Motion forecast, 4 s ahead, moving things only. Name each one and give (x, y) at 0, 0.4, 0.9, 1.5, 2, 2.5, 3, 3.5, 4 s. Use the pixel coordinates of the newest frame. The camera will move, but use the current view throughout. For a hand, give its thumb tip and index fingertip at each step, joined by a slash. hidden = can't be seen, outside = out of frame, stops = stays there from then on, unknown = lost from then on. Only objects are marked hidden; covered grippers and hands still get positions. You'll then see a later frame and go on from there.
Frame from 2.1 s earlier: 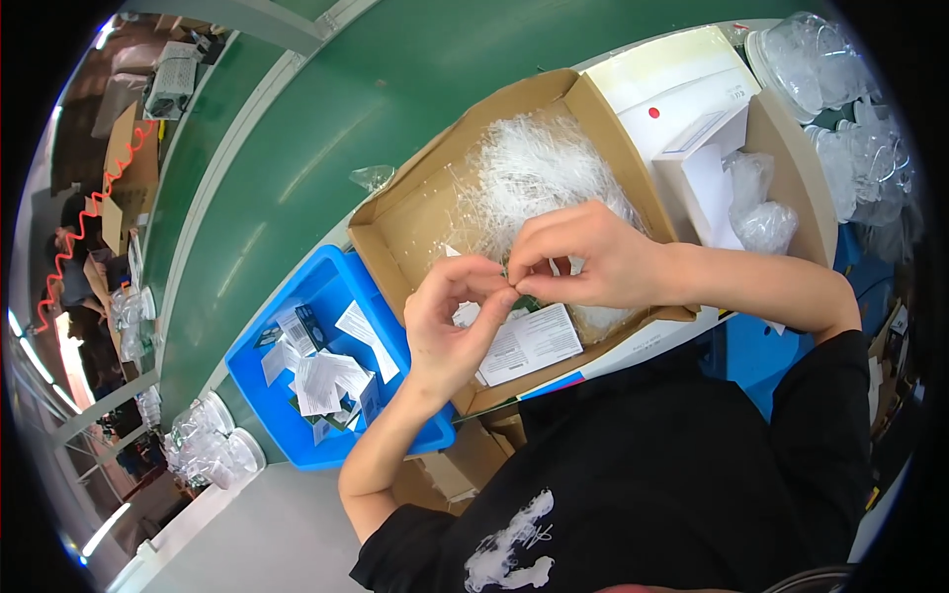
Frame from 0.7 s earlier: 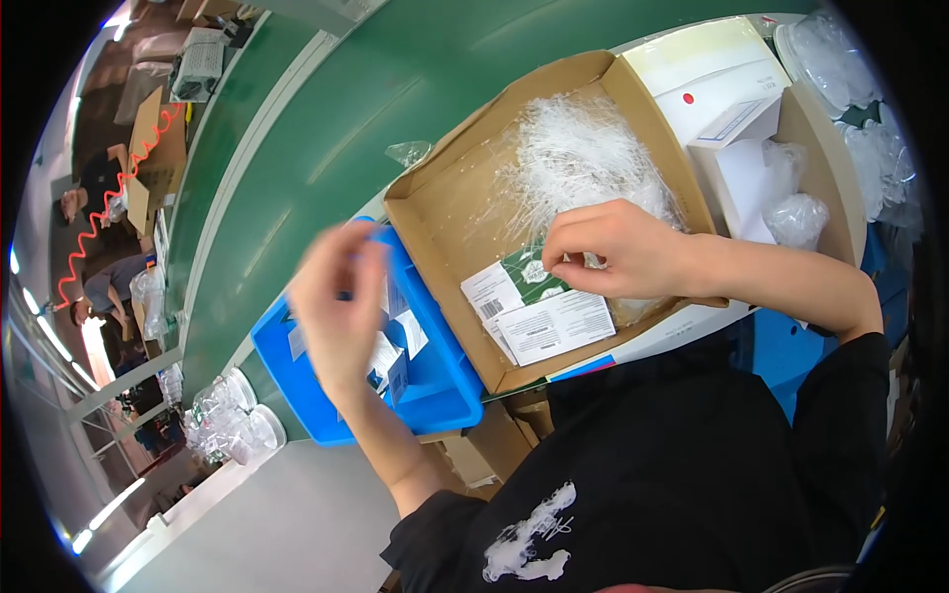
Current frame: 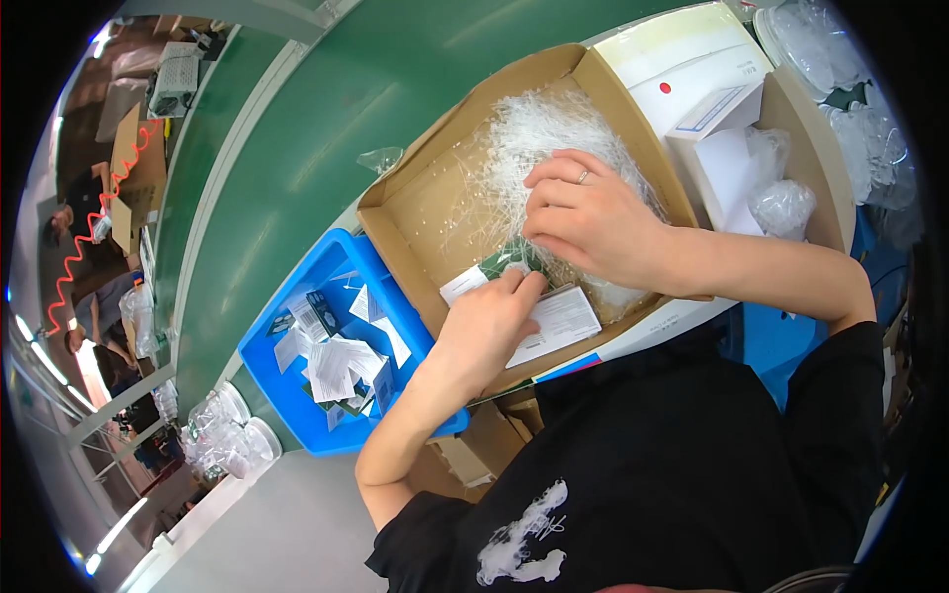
green and white folded hang tag: (558, 322) (554, 308) (551, 314) (523, 331) (514, 286) (488, 260) (487, 257) (529, 319) (529, 319)
thin clear plastic tag fastener: hidden hidden hidden hidden (537, 203) (531, 245) (519, 245) hidden hidden
left hand: (530, 330)/(534, 295) (532, 325)/(530, 297) (534, 321)/(525, 304) (518, 303)/(508, 296) (494, 281)/(492, 239) (443, 243)/(468, 225) (446, 243)/(474, 244) (477, 291)/(499, 282) (603, 431)/(616, 406)
right hand: (553, 243)/(543, 235) (556, 233)/(538, 217) (537, 248)/(540, 239) (538, 218)/(527, 212) (551, 204)/(543, 209) (550, 244)/(541, 244) (534, 250)/(528, 242) (526, 261)/(523, 256) (514, 264)/(514, 258)

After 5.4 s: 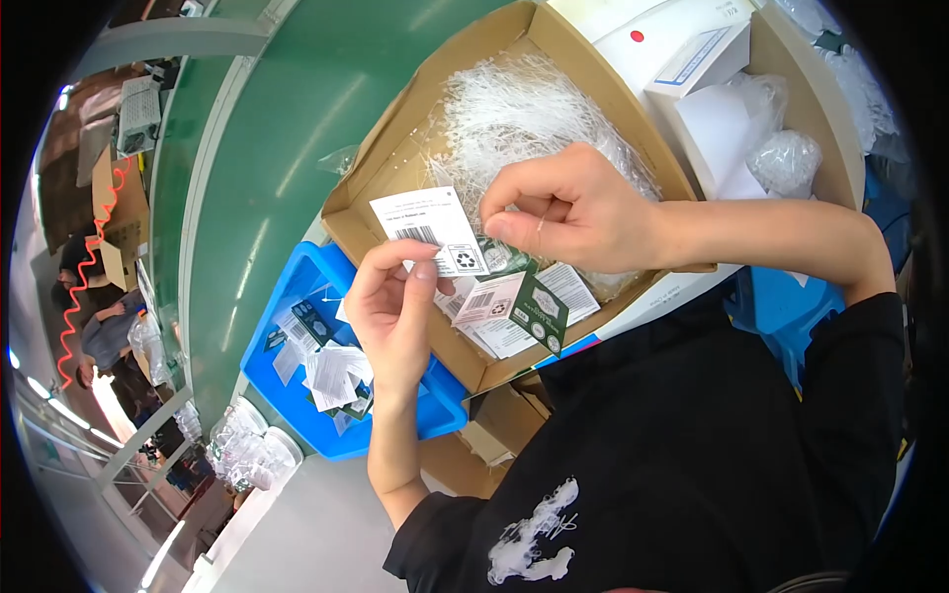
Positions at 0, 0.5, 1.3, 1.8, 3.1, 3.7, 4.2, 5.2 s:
green and white folded hang tag: (515, 305) (515, 305) (515, 305) (526, 312) hidden hidden hidden (449, 259)
green and white folded hang tag: (430, 233) (412, 237) (343, 341) stops
thin clear plastic tag fastener: (537, 225) (540, 220) (520, 224) (500, 228) hidden hidden hidden hidden
left hand: (429, 266)/(430, 249) (404, 262)/(407, 248) (255, 302)/(260, 295) (531, 327)/(516, 272) (407, 276)/(432, 266) (350, 315)/(347, 244) unknown
right hand: (498, 234)/(498, 233) (502, 225)/(498, 228) (524, 223)/(504, 226) (509, 212)/(499, 225) (479, 267)/(479, 263) (454, 255)/(451, 254) (453, 241)/(450, 247) (474, 263)/(477, 258)

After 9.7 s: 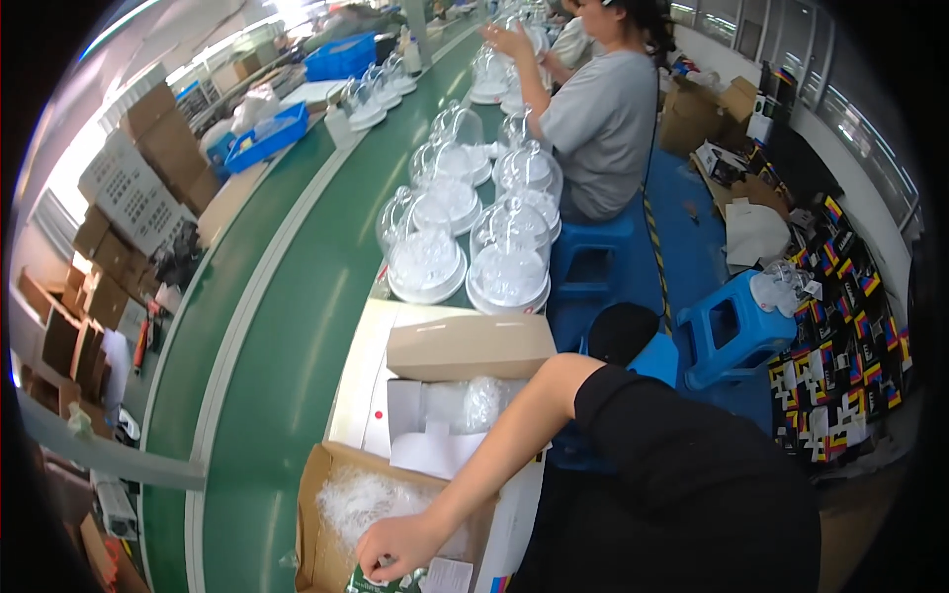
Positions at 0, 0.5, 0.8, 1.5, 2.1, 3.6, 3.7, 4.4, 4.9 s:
right hand: (380, 578)/(385, 577) (374, 575)/(377, 579) (370, 575)/(373, 578) (366, 576)/(369, 579) (387, 572)/(386, 570) (394, 557)/(393, 560) (388, 558)/(387, 559) (372, 559)/(386, 557) (370, 557)/(374, 558)

